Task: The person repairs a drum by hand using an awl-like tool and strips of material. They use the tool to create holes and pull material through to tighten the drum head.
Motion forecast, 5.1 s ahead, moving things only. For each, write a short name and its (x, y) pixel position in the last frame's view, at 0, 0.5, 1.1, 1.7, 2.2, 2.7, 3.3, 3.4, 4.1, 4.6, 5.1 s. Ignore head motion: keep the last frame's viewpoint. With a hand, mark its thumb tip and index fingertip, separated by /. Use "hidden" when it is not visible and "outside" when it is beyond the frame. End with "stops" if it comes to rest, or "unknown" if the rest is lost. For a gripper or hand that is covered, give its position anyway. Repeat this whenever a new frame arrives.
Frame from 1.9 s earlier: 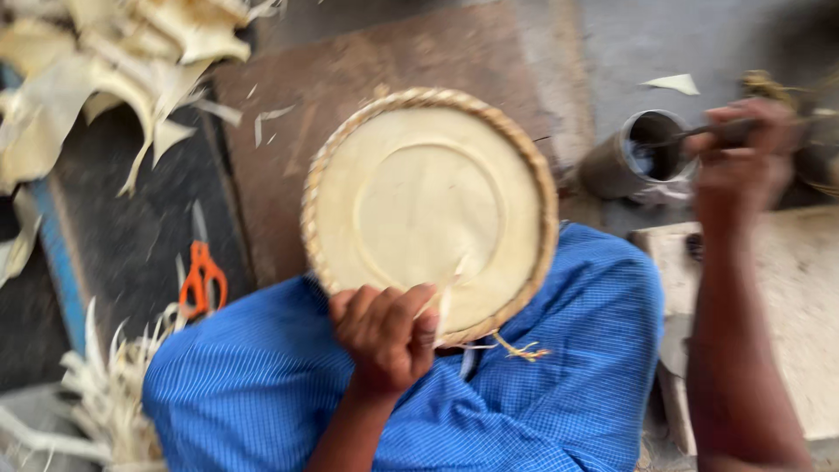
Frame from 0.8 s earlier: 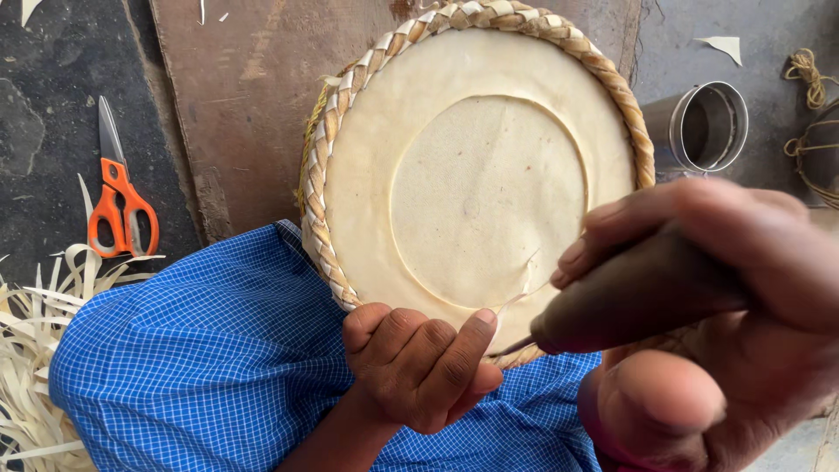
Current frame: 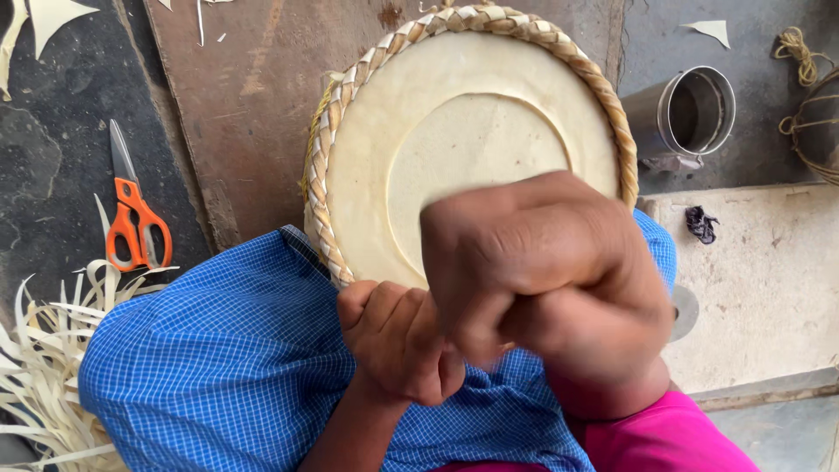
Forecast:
wooden-handled awl: (488, 325) (541, 373) (554, 342) stops
long pale hide strip: hidden hidden hidden outside outside (494, 468) (614, 453) (661, 394) (692, 152) (816, 251) outside
left hand: (456, 321)/(454, 299) (494, 366)/(499, 330) (14, 391)/(5, 389) outside outside outside/(509, 463) outside outside (490, 404)/(500, 382) (569, 432)/(569, 400) (768, 418)/(758, 387)
right hand: (481, 311)/(478, 344) (546, 293)/(498, 286) (564, 408)/(568, 382) outside outside outside/(510, 469) (650, 432)/(655, 406) (727, 346)/(746, 317) (684, 144)/(680, 126) (811, 217)/(827, 208) outside

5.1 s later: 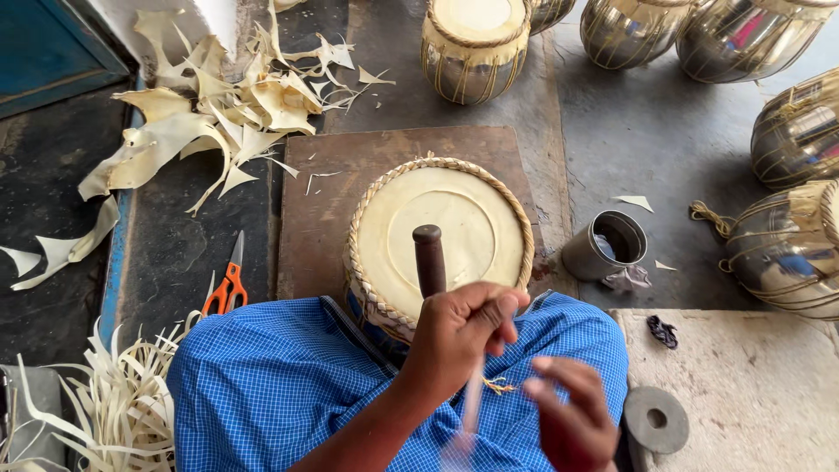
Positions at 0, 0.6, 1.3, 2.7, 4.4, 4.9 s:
long pale hide strip: (472, 393) (472, 364) (420, 410) (407, 442) (443, 437) hidden
left hand: (516, 303)/(528, 303) (454, 388)/(444, 386) outside (429, 350)/(431, 346) (445, 359)/(438, 358) (319, 360)/(331, 361)
right hand: (533, 380)/(525, 375) (510, 325)/(520, 333) (564, 332)/(570, 341) (454, 289)/(463, 289) (467, 231)/(480, 242) unknown

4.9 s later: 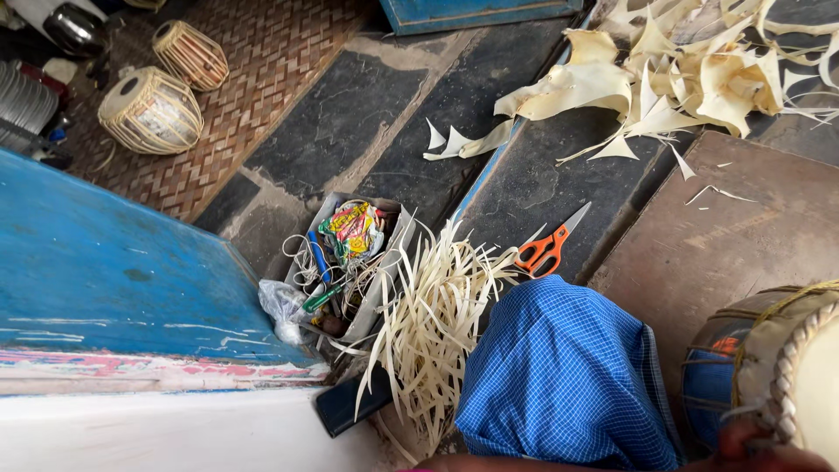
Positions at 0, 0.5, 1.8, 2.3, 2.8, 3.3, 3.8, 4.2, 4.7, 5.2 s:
left hand: (697, 411)/(719, 430) outside outside outside outside outside outside outside outside outside

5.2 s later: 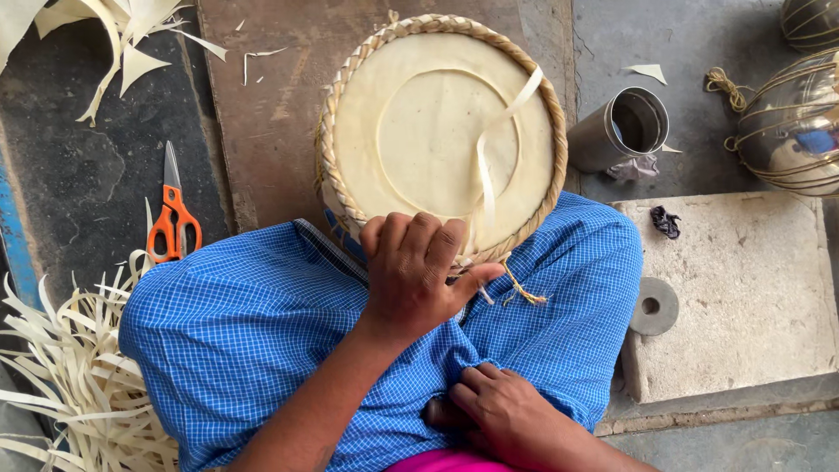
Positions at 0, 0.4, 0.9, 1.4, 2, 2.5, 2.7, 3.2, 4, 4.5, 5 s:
wooden-handled awl: (448, 413) (555, 330) (594, 184) (544, 172) (545, 240) (608, 265) (637, 300) (632, 321) (521, 250) (633, 285) (637, 297)
left hand: (499, 270)/(461, 229) (490, 280)/(460, 248) (475, 280)/(460, 275) (473, 271)/(458, 272) (469, 271)/(460, 270) (461, 273)/(462, 267) (462, 277)/(463, 270) stops
right hand: (463, 437)/(459, 403) (565, 371)/(522, 288) (622, 181)/(609, 134) (567, 167)/(564, 126) (585, 269)/(580, 236) (629, 309)/(556, 271) (668, 349)/(594, 311) (654, 346)/(593, 295) (596, 227)/(545, 250) (659, 316)/(583, 282) (653, 336)/(596, 295)

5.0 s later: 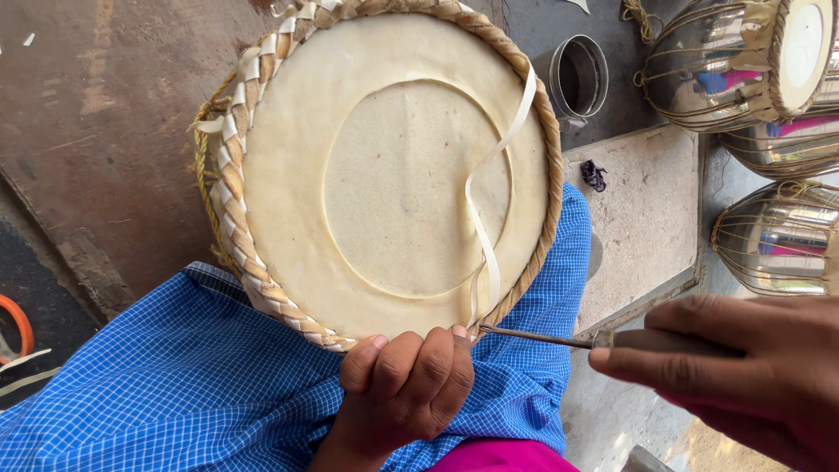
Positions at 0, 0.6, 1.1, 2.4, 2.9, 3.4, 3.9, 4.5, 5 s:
wooden-handled awl: (642, 342) (656, 347) (649, 345) (548, 397) (515, 372) (528, 399) (483, 364) (492, 379) (492, 379)
long pale hide strip: (469, 190) (469, 190) (469, 190) (469, 190) (469, 190) (469, 190) (469, 190) (532, 166) (530, 166)
left hand: (459, 340)/(457, 335) (461, 344)/(459, 338) (461, 345)/(459, 340) (466, 338)/(464, 335) (480, 316)/(472, 317) (475, 308)/(478, 305) (493, 249)/(491, 228) (545, 333)/(559, 335) (557, 336)/(548, 318)
right hand: (665, 392)/(607, 349) (673, 368)/(612, 326) (665, 363)/(611, 321) (553, 434)/(548, 392) (510, 408)/(518, 343) (548, 429)/(531, 350) (478, 392)/(472, 323) (533, 321)/(520, 324) (537, 334)/(532, 322)

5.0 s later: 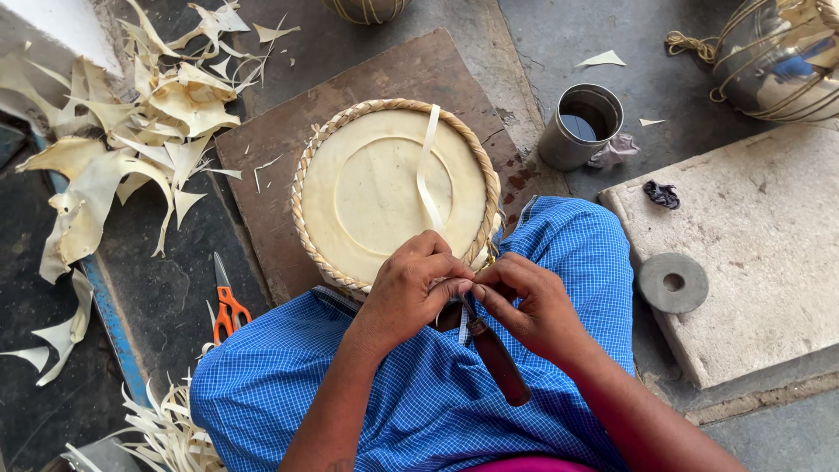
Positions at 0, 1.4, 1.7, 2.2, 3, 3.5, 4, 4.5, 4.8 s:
long pale hide strip: (422, 184) (414, 192) (406, 187) (405, 189) (399, 195) (403, 209) (396, 215) (414, 205) (414, 204)
left hand: (473, 285)/(469, 275) (434, 268)/(426, 271) (437, 270)/(427, 268) (439, 290)/(425, 270) (418, 296)/(412, 284) (423, 312)/(407, 303) (424, 303)/(408, 285) (424, 299)/(419, 285) (424, 301)/(419, 289)
right hand: (476, 293)/(480, 289) (468, 290)/(464, 263) (447, 269)/(447, 259) (459, 268)/(458, 251) (507, 391)/(501, 360) (453, 321)/(462, 342) (485, 296)/(472, 322) (434, 309)/(443, 321) (460, 321)/(474, 319)

